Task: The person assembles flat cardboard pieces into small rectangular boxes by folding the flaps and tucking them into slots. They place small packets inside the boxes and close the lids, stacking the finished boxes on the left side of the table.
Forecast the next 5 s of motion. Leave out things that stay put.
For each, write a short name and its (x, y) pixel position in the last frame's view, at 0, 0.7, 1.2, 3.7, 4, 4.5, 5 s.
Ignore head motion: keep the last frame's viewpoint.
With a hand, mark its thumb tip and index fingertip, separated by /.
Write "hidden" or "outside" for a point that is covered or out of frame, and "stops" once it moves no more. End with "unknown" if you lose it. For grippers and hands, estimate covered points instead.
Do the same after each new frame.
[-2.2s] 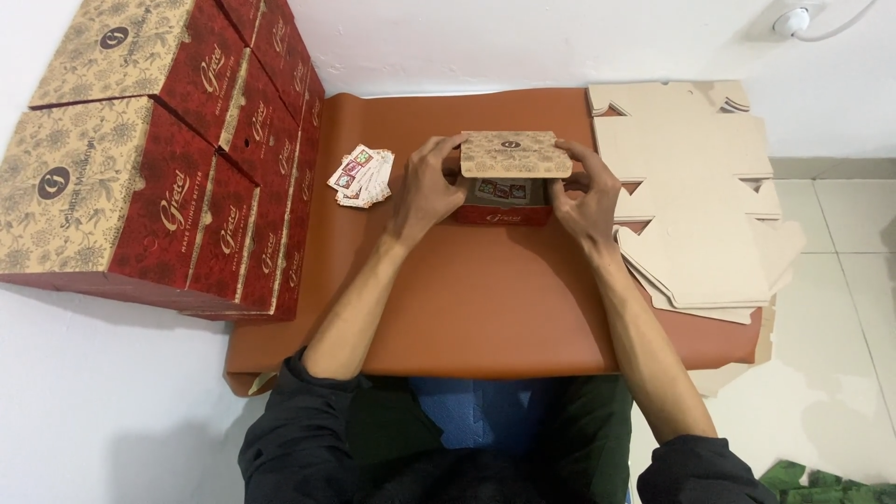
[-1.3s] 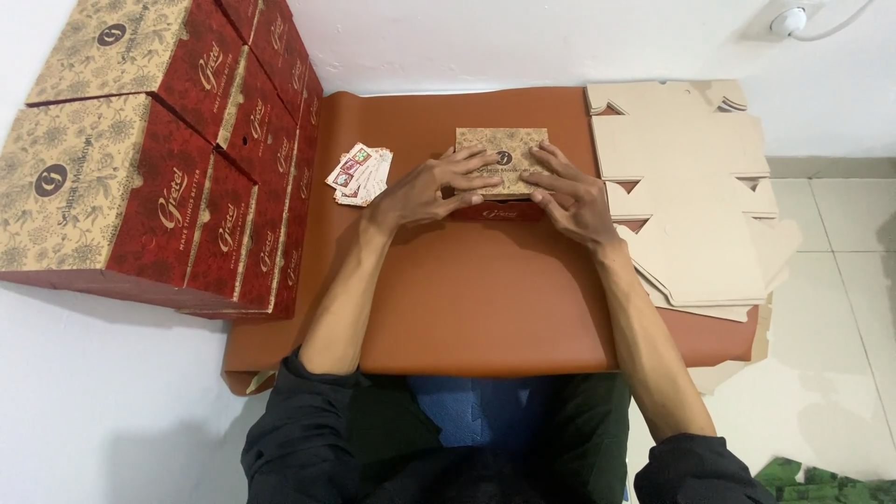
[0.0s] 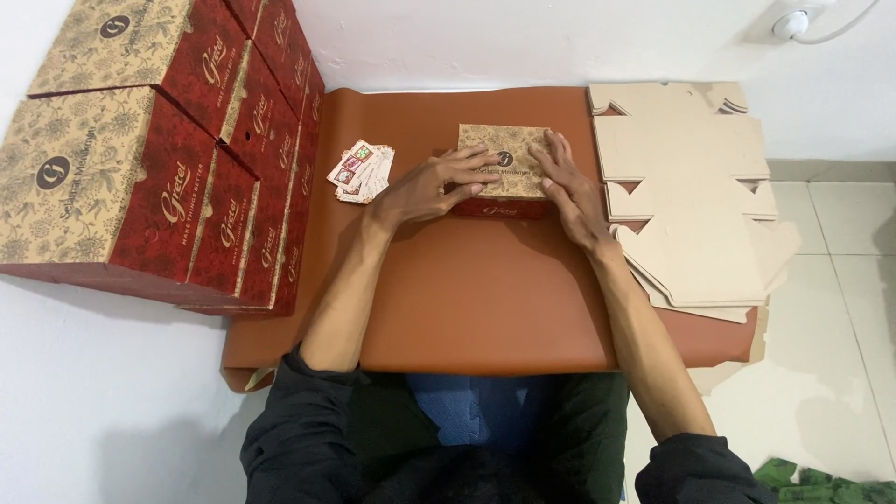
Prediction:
small red box with tan patterned lid: (504, 168) (504, 169) (504, 167) outside outside stops
die-cut cardboard box blank: (685, 192) (685, 192) (685, 192) (685, 192) (685, 192) (684, 183) (659, 175)
left hand: (484, 190)/(503, 182) (479, 191)/(504, 179) (488, 208)/(507, 186) outside (508, 131)/(499, 91) (509, 191)/(505, 169) (505, 174)/(497, 139)
right hand: (544, 180)/(531, 147) (533, 186)/(521, 156) (508, 202)/(502, 175) (615, 154)/(638, 135) (590, 173)/(640, 164) (612, 163)/(615, 169) (599, 137)/(595, 141)

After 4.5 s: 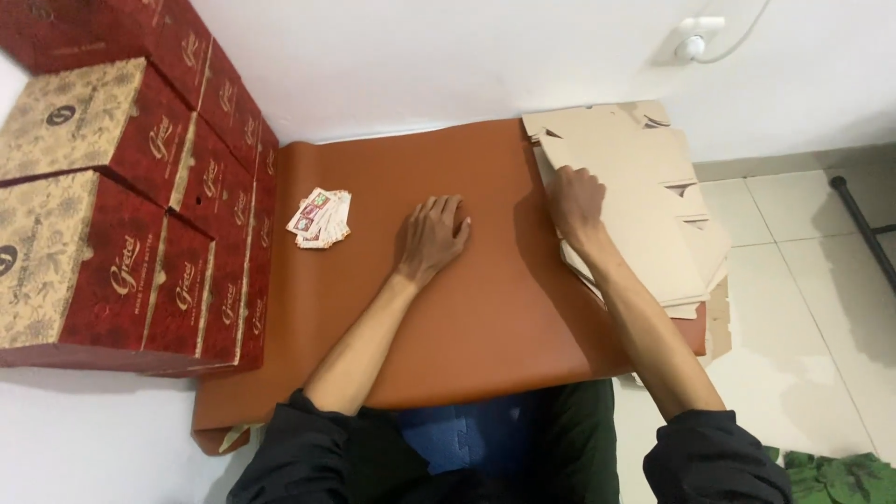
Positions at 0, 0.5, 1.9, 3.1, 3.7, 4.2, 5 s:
die-cut cardboard box blank: (622, 196) (591, 194) (448, 201) (438, 202) (441, 202) stops
left hand: (468, 221)/(461, 202) (458, 207)/(448, 177) (453, 247)/(440, 201) (453, 248)/(461, 235) (453, 247)/(461, 235) (398, 192)/(382, 222) (432, 219)/(432, 226)
right hand: (561, 184)/(566, 189) (541, 164)/(539, 167) (499, 220)/(508, 204) (486, 250)/(484, 247) (495, 268)/(487, 245) (501, 272)/(472, 243) (500, 274)/(460, 250)

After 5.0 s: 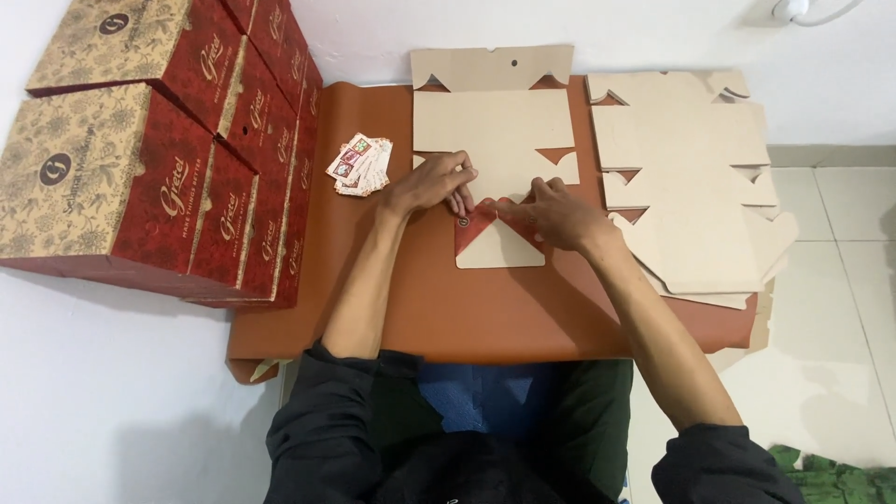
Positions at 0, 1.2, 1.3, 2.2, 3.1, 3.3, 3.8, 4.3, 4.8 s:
left hand: (474, 174)/(472, 181) (463, 219)/(460, 197) (461, 223)/(459, 200) (457, 238)/(463, 195) (441, 213)/(454, 199) (452, 224)/(469, 210) (484, 268)/(489, 235) (481, 256)/(486, 233) (466, 261)/(472, 227)
right hand: (538, 239)/(498, 210) (537, 239)/(500, 219) (535, 239)/(499, 218) (533, 240)/(504, 214) (552, 195)/(529, 187) (548, 205)/(521, 194) (510, 268)/(508, 226) (501, 255)/(512, 229) (514, 262)/(513, 231)

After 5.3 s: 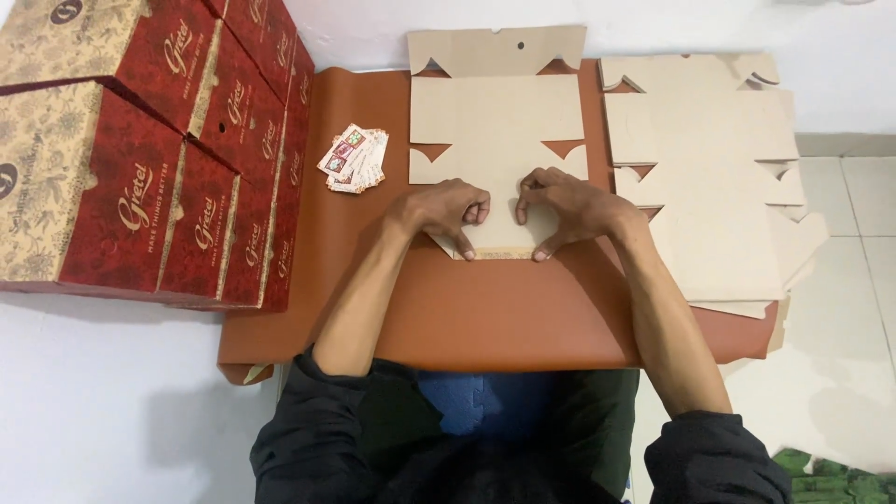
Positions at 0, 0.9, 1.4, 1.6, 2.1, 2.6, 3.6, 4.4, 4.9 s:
left hand: (468, 263)/(473, 227) (497, 192)/(498, 167) (497, 193)/(500, 160) (497, 192)/(509, 142) (498, 193)/(504, 163) (497, 191)/(503, 164) (431, 127)/(428, 133) (454, 150)/(459, 144) (452, 158)/(460, 159)
right hand: (535, 266)/(522, 226) (580, 147)/(578, 132) (536, 153)/(526, 146) (530, 167)/(521, 159) (539, 165)/(534, 159) (539, 165)/(532, 161) (527, 171)/(527, 168) (524, 169)/(496, 163) (519, 172)/(496, 177)

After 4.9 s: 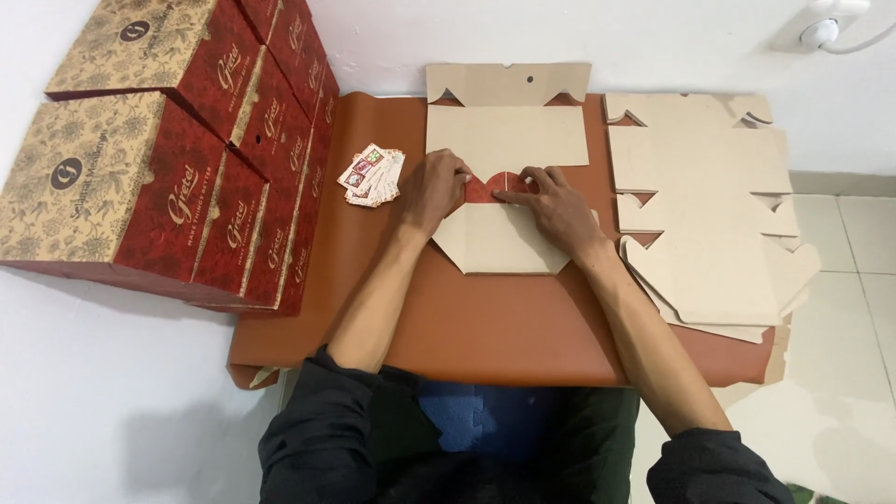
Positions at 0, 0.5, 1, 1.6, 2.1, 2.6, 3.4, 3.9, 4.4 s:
die-cut cardboard box blank: (507, 172) (506, 172) (507, 173) (510, 161) (506, 151) (522, 147) (503, 165) (500, 176) (502, 176)
left hand: (464, 179)/(471, 180) (479, 199)/(467, 191) (452, 195)/(457, 169) (499, 251)/(500, 241) (488, 179)/(463, 112) (457, 196)/(453, 134) (460, 190)/(435, 148) (457, 192)/(440, 143) (481, 230)/(486, 171)
right hand: (527, 194)/(504, 198) (525, 196)/(502, 195) (563, 192)/(558, 185) (556, 168)/(561, 175) (558, 182)/(560, 171) (589, 155)/(597, 145) (540, 180)/(558, 149) (507, 206)/(502, 186) (500, 222)/(506, 186)

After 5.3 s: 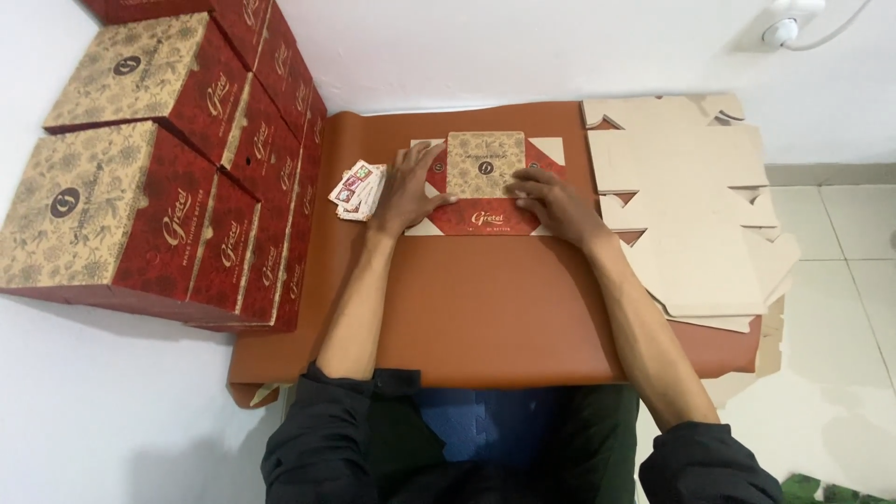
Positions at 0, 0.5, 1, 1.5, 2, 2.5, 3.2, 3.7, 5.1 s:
die-cut cardboard box blank: (486, 183) (488, 177) (491, 182) (490, 192) (491, 200) (491, 197) (483, 202) (492, 195) (493, 189)
left hand: (456, 203)/(444, 144) (457, 198)/(440, 117) (447, 155)/(449, 176) (466, 215)/(465, 202) (467, 222)/(471, 209) (490, 224)/(489, 197) (470, 237)/(488, 193) (472, 215)/(480, 208) (468, 178)/(475, 160)
right hand: (516, 203)/(506, 188) (517, 204)/(540, 134) (542, 163)/(547, 160) (516, 218)/(509, 200) (510, 226)/(500, 208) (524, 209)/(515, 202) (526, 185)/(517, 173) (533, 198)/(527, 194) (504, 251)/(483, 246)

